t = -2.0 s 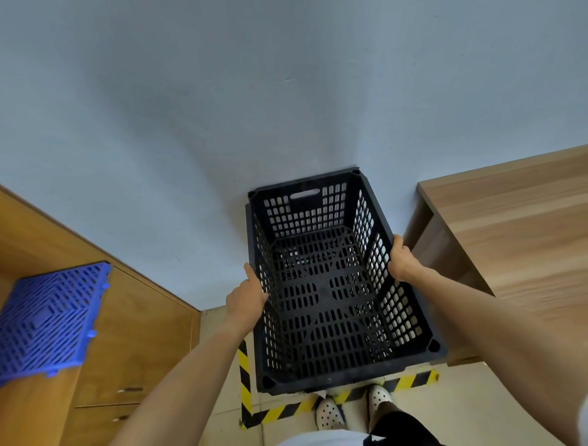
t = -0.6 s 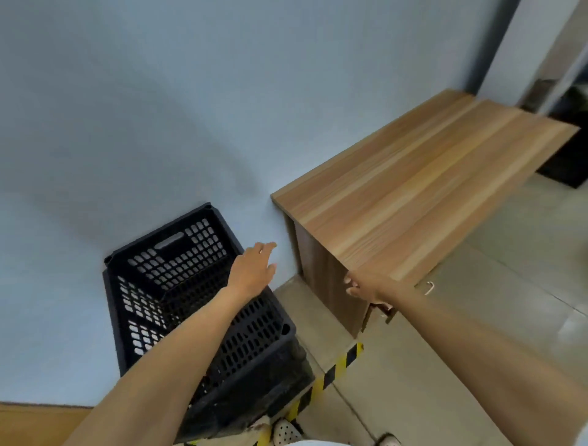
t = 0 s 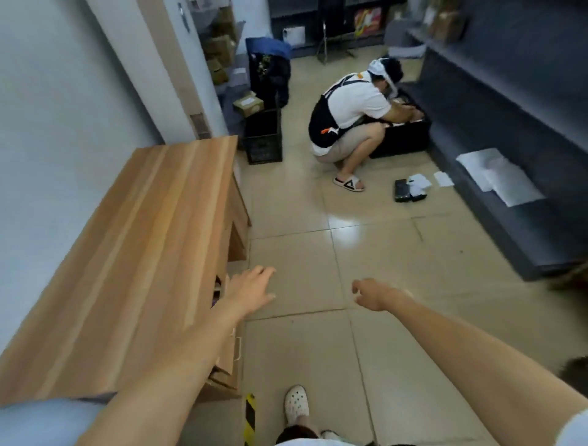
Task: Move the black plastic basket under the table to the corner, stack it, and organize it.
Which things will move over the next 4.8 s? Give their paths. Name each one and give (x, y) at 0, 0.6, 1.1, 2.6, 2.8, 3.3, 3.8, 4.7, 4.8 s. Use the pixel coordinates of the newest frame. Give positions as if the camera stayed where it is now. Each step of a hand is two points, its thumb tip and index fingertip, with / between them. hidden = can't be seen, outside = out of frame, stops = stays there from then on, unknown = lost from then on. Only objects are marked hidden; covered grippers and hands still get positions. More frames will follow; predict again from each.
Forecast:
left hand: (276, 294)/(275, 269) (388, 224)/(396, 212) (543, 237)/(559, 232) outside outside outside outside outside outside
right hand: (358, 297)/(355, 289) (450, 250)/(455, 243) outside outside outside outside outside outside outside

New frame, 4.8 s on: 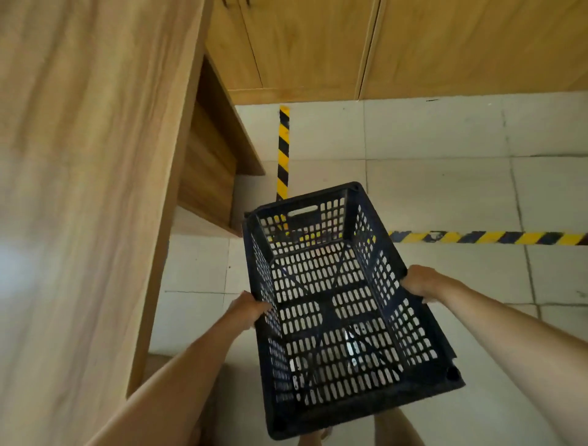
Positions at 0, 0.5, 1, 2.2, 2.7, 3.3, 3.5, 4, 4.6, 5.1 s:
black plastic basket: (338, 311) (433, 345) outside hidden hidden hidden hidden hidden hidden hidden
left hand: (272, 305)/(262, 303) (339, 268)/(319, 264) outside unknown
right hand: (400, 283)/(404, 288) (587, 322)/outside outside unknown

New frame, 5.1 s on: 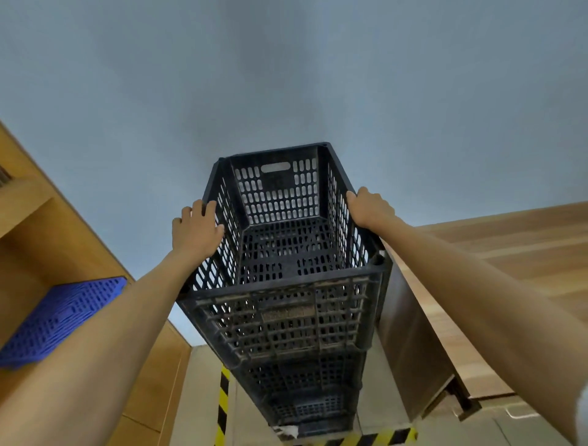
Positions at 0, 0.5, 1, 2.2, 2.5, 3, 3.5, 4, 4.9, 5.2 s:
black plastic basket: (287, 257) (303, 259) (295, 250) (300, 228) (305, 233) (319, 232) (321, 248) (341, 255) (336, 257) (327, 256)
black plastic basket: (301, 370) (301, 370) (301, 370) (301, 370) (301, 370) (317, 320) (319, 345) (327, 355) stops
black plastic basket: (310, 405) (310, 405) (310, 405) (310, 405) (310, 405) (357, 337) (363, 361) (369, 381) (363, 384) (360, 385)
black plastic basket: (315, 426) (315, 426) (315, 426) (315, 426) (315, 426) (449, 308) (469, 328) (496, 380) (464, 400) (453, 391)
left hand: (219, 223)/(211, 203) (341, 170)/(324, 178) (363, 193)/(327, 193) (369, 187)/(341, 196) (369, 187)/(347, 199) (373, 195)/(349, 205) (366, 226)/(339, 239) (367, 247)/(338, 276) (322, 251)/(334, 295) (312, 254)/(319, 297)
right hand: (352, 191)/(362, 196) (382, 196)/(379, 178) (356, 178)/(339, 165) (358, 179)/(336, 170) (350, 182)/(338, 170) (364, 186)/(356, 172) (364, 213)/(376, 193) (386, 244)/(405, 217) (378, 240)/(372, 229) (369, 239)/(347, 224)

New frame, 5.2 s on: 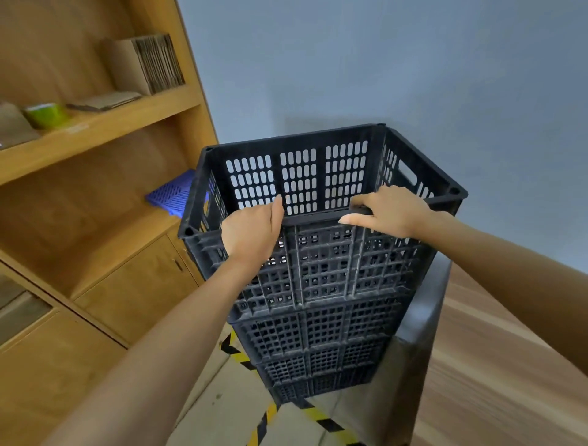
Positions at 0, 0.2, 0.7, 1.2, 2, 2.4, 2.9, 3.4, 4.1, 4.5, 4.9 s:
black plastic basket: (317, 221) (306, 216) (279, 202) (259, 193) (268, 178) (276, 172) (269, 177) (250, 178) (251, 168) (253, 169) (266, 169)
black plastic basket: (320, 324) (309, 317) (263, 294) (234, 274) (239, 255) (250, 247) (242, 248) (220, 247) (218, 235) (221, 236) (233, 234)
black plastic basket: (322, 361) (313, 351) (258, 323) (225, 301) (227, 278) (240, 272) (231, 271) (209, 269) (207, 256) (208, 257) (217, 256)
black plastic basket: (323, 384) (315, 372) (255, 342) (219, 316) (218, 292) (231, 286) (222, 285) (199, 283) (198, 269) (199, 269) (207, 269)
left hand: (276, 199)/(262, 236) (258, 194)/(248, 226) (241, 180)/(223, 207) (225, 161)/(207, 184) (235, 144)/(223, 169) (248, 146)/(231, 168) (242, 148)/(230, 173) (233, 151)/(221, 174) (230, 137)/(217, 155) (233, 136)/(218, 155) (247, 133)/(237, 157)
right hand: (340, 217)/(350, 201) (324, 214)/(340, 200) (289, 207)/(321, 191) (255, 195)/(297, 208) (266, 180)/(301, 181) (282, 176)/(315, 178) (276, 180)/(312, 184) (260, 186)/(292, 196) (246, 171)/(276, 179) (249, 176)/(264, 169) (268, 171)/(288, 166)

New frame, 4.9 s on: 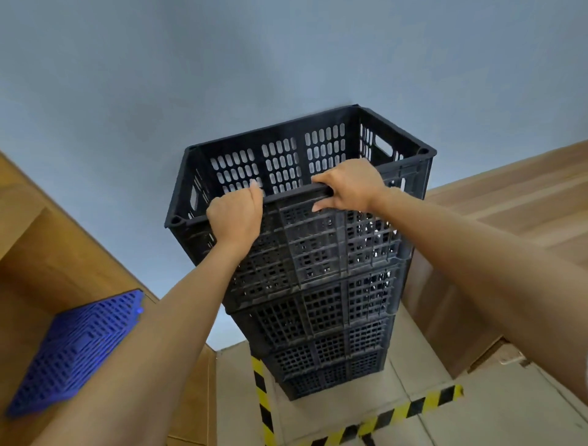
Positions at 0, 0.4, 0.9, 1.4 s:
black plastic basket: (303, 207) (309, 206) (308, 213) (313, 215)
black plastic basket: (320, 308) (323, 303) (327, 315) (345, 324)
black plastic basket: (328, 349) (332, 341) (338, 354) (362, 371)
black plastic basket: (334, 376) (337, 369) (345, 382) (375, 406)
left hand: (251, 181)/(249, 218) (266, 180)/(260, 217) (258, 190)/(254, 228) (282, 204)/(273, 211)
right hand: (309, 207)/(320, 190) (320, 203)/(337, 186) (319, 215)/(329, 191) (337, 221)/(326, 184)

